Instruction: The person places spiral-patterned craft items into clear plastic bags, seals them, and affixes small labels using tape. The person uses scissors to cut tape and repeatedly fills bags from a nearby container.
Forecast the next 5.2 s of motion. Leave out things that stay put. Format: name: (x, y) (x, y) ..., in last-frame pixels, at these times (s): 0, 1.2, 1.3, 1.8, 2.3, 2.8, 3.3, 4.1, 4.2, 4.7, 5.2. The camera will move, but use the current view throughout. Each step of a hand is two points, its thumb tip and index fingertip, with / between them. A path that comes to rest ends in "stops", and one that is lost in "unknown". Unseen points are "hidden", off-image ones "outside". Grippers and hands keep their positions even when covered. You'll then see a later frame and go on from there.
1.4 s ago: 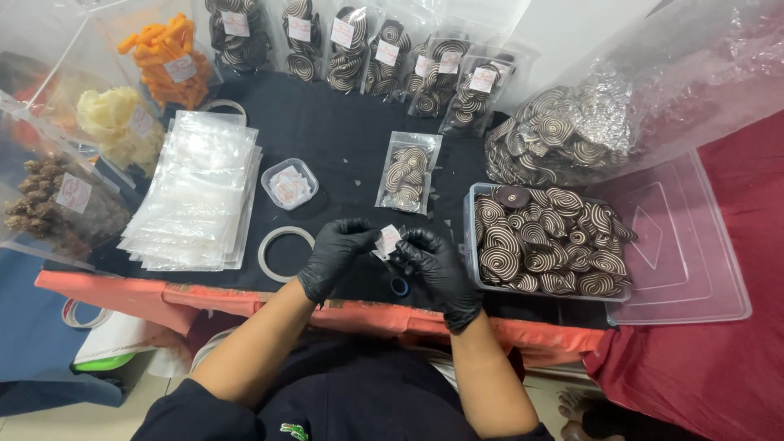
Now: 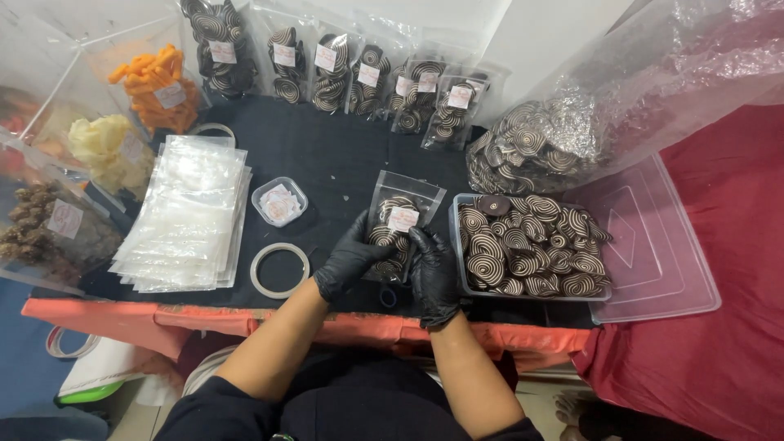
clear bag filled with spiral pieces: (399, 228) (405, 241) (405, 241) (402, 246) (396, 246) (396, 246) (383, 238) (378, 235) (379, 233) (379, 237) (388, 235)
small white paper label: (403, 219) (408, 225) (407, 227) (404, 229) (398, 229) (396, 227) (383, 218) (380, 215) (381, 214) (384, 217) (389, 217)
left hand: (404, 247)/(382, 205) (411, 225)/(402, 213) (412, 224)/(404, 212) (396, 221)/(401, 217) (392, 223)/(393, 227) (394, 219)/(396, 220) (375, 214)/(376, 215) (373, 209)/(373, 211) (373, 208)/(373, 210) (377, 210)/(376, 213) (381, 214)/(380, 210)
right hand: (411, 225)/(411, 223) (421, 221)/(433, 222) (424, 222)/(442, 222) (419, 221)/(442, 220) (417, 224)/(426, 218) (412, 220)/(422, 215) (399, 226)/(397, 220) (394, 225)/(394, 218) (392, 226)/(393, 213) (393, 228)/(394, 221) (399, 219)/(404, 204)

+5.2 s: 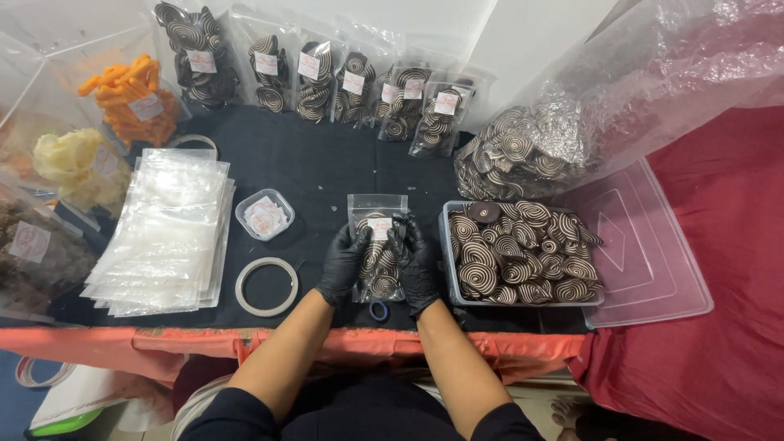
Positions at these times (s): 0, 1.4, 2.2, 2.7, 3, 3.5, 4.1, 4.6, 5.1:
clear bag filled with spiral pieces: (379, 247) (379, 244) (377, 234) stops
small white paper label: (380, 229) (380, 224) (375, 215) (361, 214) stops
roll of clear tape: (266, 287) (266, 287) (266, 287) (266, 285) (267, 284) (277, 281) (293, 252) (306, 228) (318, 220)
left hand: (371, 226)/(369, 221) (373, 225)/(369, 217) (359, 229)/(346, 210) (297, 310)/(291, 278) (278, 321)/(273, 302) (278, 311)/(274, 298) (344, 248)/(345, 235) (360, 222)/(359, 216) (377, 219)/(368, 217)
right hand: (389, 231)/(394, 215) (389, 226)/(397, 222) (396, 231)/(398, 222) (361, 290)/(359, 277) (299, 262)/(294, 245) (316, 262)/(318, 257) (389, 217)/(389, 221) (402, 210)/(404, 211) (391, 214)/(398, 219)

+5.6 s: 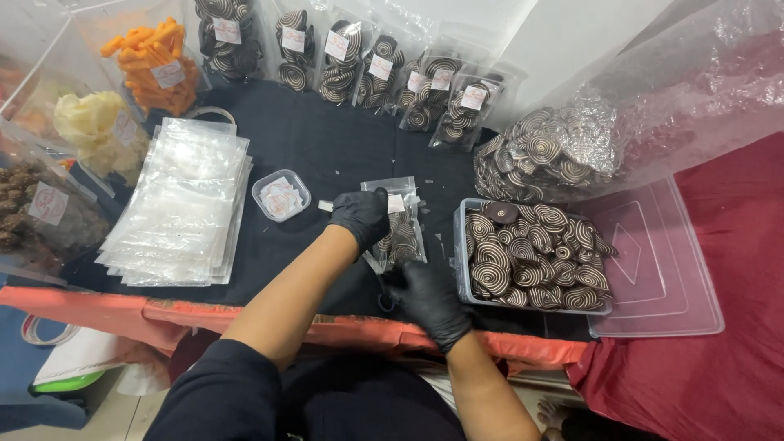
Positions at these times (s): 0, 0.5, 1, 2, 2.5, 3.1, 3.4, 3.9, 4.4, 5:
clear bag filled with spiral pieces: (396, 224) (396, 224) (396, 224) (396, 224) (396, 224) (396, 224) (396, 224) (396, 224) (396, 224) (382, 216)
roll of clear tape: (328, 206) (325, 207) hidden hidden hidden hidden hidden hidden (284, 237) (284, 239)
blue-handled scissors: (383, 281) (400, 289) (401, 221) (381, 206) (388, 236) (376, 219) (375, 225) (368, 254) (371, 280) (377, 292)
left hand: (383, 212)/(378, 198) (378, 203)/(372, 189) (382, 188)/(375, 187) (362, 211)/(355, 210) (360, 206)/(355, 204) (361, 205)/(354, 201) (356, 205)/(350, 201) (334, 230)/(328, 207) (311, 252)/(305, 242) (332, 265)/(328, 241)
right hand: (382, 286)/(394, 272) (403, 311)/(397, 280) (396, 206)/(380, 225) (372, 216)/(373, 210) (377, 218)/(374, 240) (362, 217)/(357, 224) (368, 213)/(367, 226) (366, 292)/(371, 280) (377, 300)/(380, 279) (372, 203)/(380, 205)

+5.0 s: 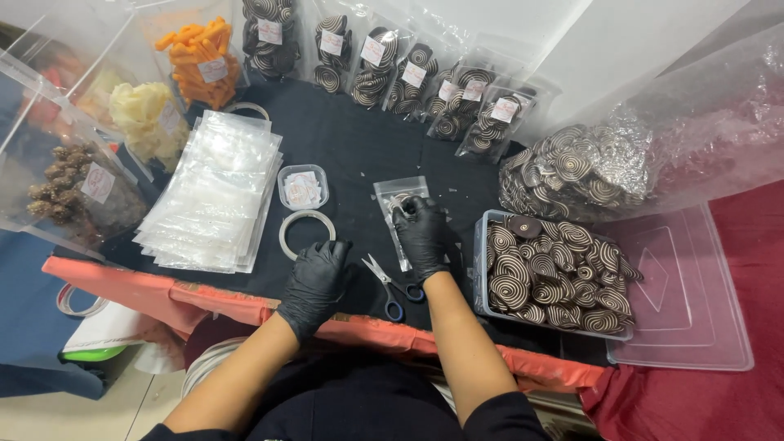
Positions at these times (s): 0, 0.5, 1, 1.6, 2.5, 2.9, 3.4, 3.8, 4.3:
clear bag filled with spiral pieces: (407, 222) (416, 224) (420, 234) (419, 235) (419, 243) (415, 243) (418, 247) (425, 255) (424, 254)
small white paper label: (411, 206) (412, 203) (421, 217) (423, 223) (421, 231) (418, 230) (423, 238) (430, 246) (431, 245)
left hand: (352, 266)/(350, 242) (396, 213)/(383, 207) (405, 210)/(404, 215) (399, 227)/(402, 209) (423, 235)/(410, 207) (417, 233)/(404, 207) (420, 236)/(410, 214) (430, 246)/(417, 221) (431, 245)/(420, 222)
right hand: (396, 209)/(403, 211) (409, 209)/(416, 212) (422, 215)/(426, 217) (425, 221)/(433, 223) (441, 219)/(466, 213) (451, 221)/(458, 215) (435, 238)/(481, 219) (447, 231)/(474, 224) (445, 231)/(461, 235)

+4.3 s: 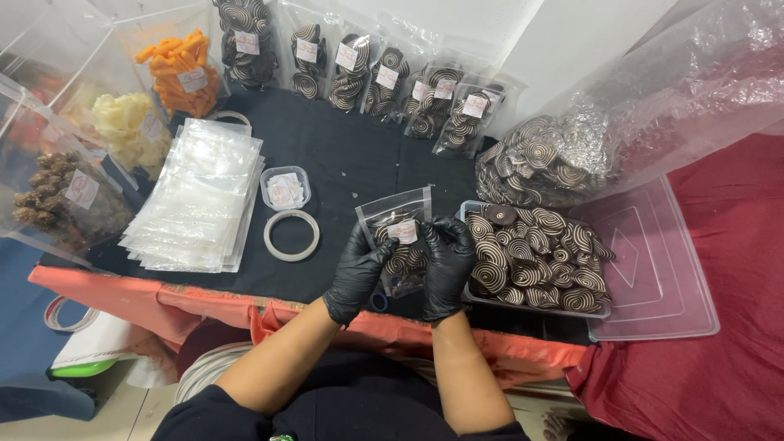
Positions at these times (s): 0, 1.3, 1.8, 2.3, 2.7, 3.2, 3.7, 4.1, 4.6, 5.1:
clear bag filled with spiral pieces: (399, 241) (391, 243) (387, 246) (438, 155) (467, 129) stops
small white paper label: (403, 232) (393, 229) (390, 231) (445, 147) (474, 123) (477, 120) stops
clear zip bag: hidden hidden hidden hidden hidden hidden hidden (194, 189) (209, 176) (397, 223)
left hand: (405, 233)/(394, 212) (396, 230)/(388, 211) (365, 223)/(377, 209) (363, 273)/(363, 243) (365, 275)/(367, 245) (365, 275)/(366, 245) (364, 274)/(365, 244) (276, 200)/(226, 154) (246, 198)/(173, 140) (358, 280)/(370, 209)
right hand: (420, 220)/(435, 223) (397, 224)/(403, 219) (414, 229)/(410, 230) (466, 146)/(466, 149) (493, 120)/(490, 120) (502, 140)/(498, 140) (411, 205)/(416, 182) (379, 257)/(379, 245) (383, 254)/(381, 243) (441, 222)/(445, 219)

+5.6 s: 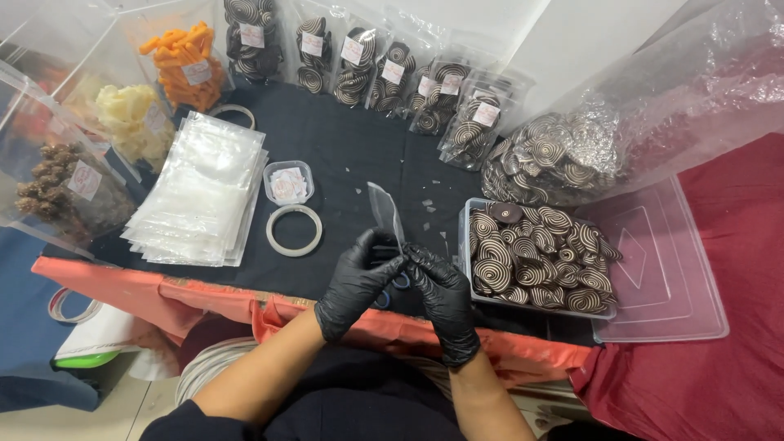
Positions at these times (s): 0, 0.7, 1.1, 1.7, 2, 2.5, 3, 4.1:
clear zip bag: (388, 223) (398, 228) (397, 227) (405, 237) (388, 250) (430, 262) (400, 254) (400, 256)
left hand: (407, 256)/(395, 237) (397, 257)/(400, 249) (416, 269)/(412, 265) (420, 288)/(452, 230) (408, 288)/(429, 221) (391, 290)/(404, 211) (405, 287)/(411, 225) (403, 289)/(409, 234)
right hand: (401, 264)/(407, 252) (401, 274)/(416, 249) (411, 277)/(419, 245) (442, 271)/(439, 252) (433, 283)/(449, 266) (438, 272)/(435, 273) (602, 246)/(603, 234) (591, 236)/(602, 229)

